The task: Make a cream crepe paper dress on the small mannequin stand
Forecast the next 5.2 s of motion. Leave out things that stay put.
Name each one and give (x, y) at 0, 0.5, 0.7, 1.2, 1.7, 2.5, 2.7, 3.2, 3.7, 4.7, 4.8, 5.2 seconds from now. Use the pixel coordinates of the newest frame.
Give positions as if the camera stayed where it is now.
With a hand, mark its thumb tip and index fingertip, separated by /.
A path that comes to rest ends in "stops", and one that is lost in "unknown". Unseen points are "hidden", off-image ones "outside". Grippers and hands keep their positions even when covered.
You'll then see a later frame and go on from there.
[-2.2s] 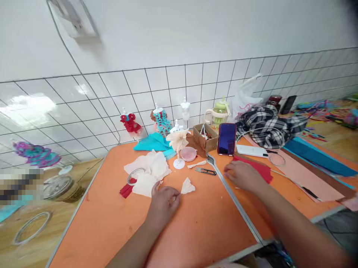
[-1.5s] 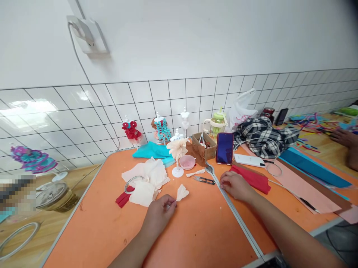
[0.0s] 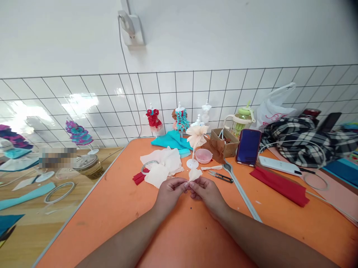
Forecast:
pleated cream crepe paper piece: (194, 176) (199, 200) (205, 222) (194, 200) (192, 174) (192, 190) (193, 187) (194, 183) (194, 191) (191, 189) stops
left hand: (189, 184)/(190, 186) (189, 194)/(194, 199) (190, 205)/(202, 215) (191, 196)/(191, 204) (188, 182)/(190, 185) (191, 190)/(192, 198) (190, 188)/(192, 194) (191, 188)/(189, 191) (191, 194)/(194, 202) (190, 182)/(194, 185) (192, 183)/(196, 187) (192, 185)/(199, 192)
right hand: (191, 183)/(190, 186) (195, 201)/(191, 198) (198, 209)/(197, 209) (194, 194)/(196, 198) (194, 185)/(193, 188) (191, 194)/(188, 176) (192, 191)/(192, 185) (190, 191)/(191, 184) (193, 190)/(193, 189) (194, 186)/(192, 184) (193, 186)/(193, 185) (193, 183)/(193, 186)

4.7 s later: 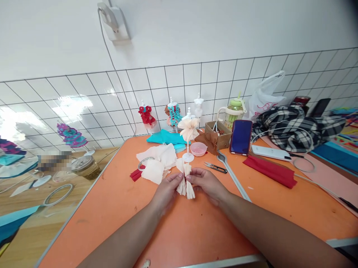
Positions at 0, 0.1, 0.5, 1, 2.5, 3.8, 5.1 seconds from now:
pleated cream crepe paper piece: (185, 180) (186, 180) (185, 180) (187, 177) (185, 189) (177, 179) (181, 184)
left hand: (184, 174)/(188, 177) (186, 175)/(190, 178) (186, 176)/(193, 182) (190, 181)/(194, 185) (188, 184)/(188, 201) (180, 172)/(181, 180) (183, 177)/(183, 187)
right hand: (187, 177)/(186, 176) (186, 177)/(187, 176) (186, 175)/(187, 178) (186, 178)/(185, 176) (189, 177)/(183, 170) (192, 170)/(194, 176) (188, 178)/(192, 184)

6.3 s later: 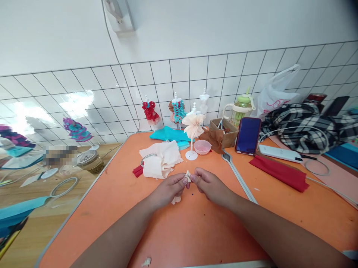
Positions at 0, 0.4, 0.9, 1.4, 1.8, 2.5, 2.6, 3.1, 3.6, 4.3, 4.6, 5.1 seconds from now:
pleated cream crepe paper piece: (185, 181) (185, 179) (182, 182) (188, 187) (186, 181) (193, 186) (195, 185) (190, 177) (194, 179) (190, 187) (186, 173) (184, 170)
black thread snips: hidden hidden hidden (199, 177) (200, 181) (200, 176) (200, 176) (197, 178) (206, 171) (200, 179) (196, 166) hidden
left hand: (188, 178)/(186, 189) (187, 177)/(186, 188) (184, 172)/(186, 182) (185, 170)/(190, 169) (176, 165)/(182, 162) (187, 196)/(197, 172) (188, 197)/(198, 179) (190, 184)/(183, 162) (191, 179)/(195, 189) (194, 187)/(193, 197) (184, 172)/(187, 181) (185, 171)/(187, 179)
right hand: (191, 175)/(196, 185) (191, 171)/(193, 183) (196, 166)/(196, 176) (186, 182)/(197, 178) (187, 183)/(197, 180) (188, 186)/(197, 180) (189, 185)/(198, 180) (183, 194)/(184, 180) (190, 178)/(192, 178) (189, 186)/(192, 187) (198, 168)/(195, 175) (194, 177)/(196, 188)

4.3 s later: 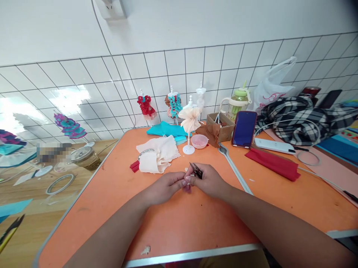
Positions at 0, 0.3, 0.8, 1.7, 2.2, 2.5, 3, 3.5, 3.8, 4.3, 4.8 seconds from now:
pleated cream crepe paper piece: (186, 179) (182, 166) (181, 164) (183, 167) stops
black thread snips: (196, 171) (193, 159) hidden hidden hidden hidden hidden hidden hidden hidden hidden
left hand: (191, 180)/(189, 189) (180, 166)/(183, 174) (181, 165)/(183, 172) (183, 167)/(184, 176) (183, 166)/(183, 176) (183, 166)/(184, 175) (184, 166)/(184, 176) (185, 169)/(184, 178) (184, 169)/(184, 179) stops
right hand: (186, 179)/(188, 180) (194, 161)/(191, 168) (190, 170)/(193, 180) (189, 171)/(192, 182) (189, 170)/(191, 183) (189, 170)/(191, 183) (188, 170)/(189, 183) (188, 171)/(190, 182) (189, 169)/(194, 180) (188, 169)/(188, 180) (188, 170)/(191, 180)

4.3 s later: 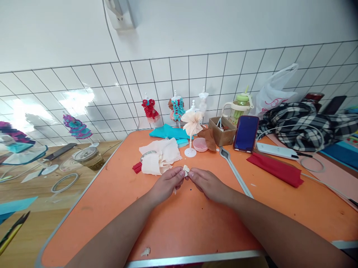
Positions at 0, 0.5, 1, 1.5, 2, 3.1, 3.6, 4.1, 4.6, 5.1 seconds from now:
left hand: (185, 171)/(186, 180) (184, 170)/(184, 179) (185, 171)/(184, 181) (184, 171)/(183, 181) (183, 171)/(181, 181) (186, 173)/(184, 182) (181, 168)/(183, 177) (183, 170)/(186, 177) (184, 170)/(187, 177) (182, 167)/(189, 170)
right hand: (190, 171)/(190, 182) (190, 172)/(193, 183) (189, 172)/(189, 184) (188, 174)/(191, 186) (190, 173)/(195, 186) (190, 171)/(188, 182) (190, 174)/(190, 184) (189, 175)/(191, 188) (189, 173)/(192, 187) (193, 165)/(191, 172)

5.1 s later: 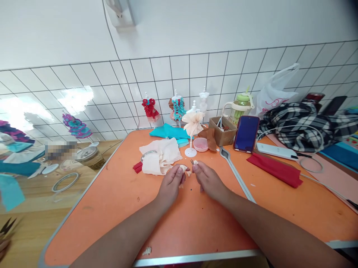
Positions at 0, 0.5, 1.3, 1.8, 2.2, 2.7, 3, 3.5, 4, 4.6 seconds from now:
pleated cream crepe paper piece: (183, 170) (180, 168) (178, 171) (179, 172) (177, 171) (180, 169) (183, 173) (183, 173) (186, 165) (187, 165)
black thread snips: (192, 163) hidden hidden hidden (216, 161) stops
left hand: (182, 168)/(189, 171) (177, 166)/(181, 157) (179, 171)/(176, 160) (180, 173)/(178, 163) (178, 172)/(176, 161) (181, 174)/(176, 159) (184, 175)/(179, 160) (182, 172)/(179, 160) (183, 166)/(181, 168) (179, 167)/(184, 156)
right hand: (194, 165)/(192, 173) (206, 163)/(203, 157) (211, 159)/(205, 160) (205, 165)/(202, 167) (224, 119)/(220, 118) (184, 166)/(184, 167) (186, 173)/(186, 174) (185, 173)/(186, 175) (190, 163)/(191, 161) (196, 163)/(192, 164)

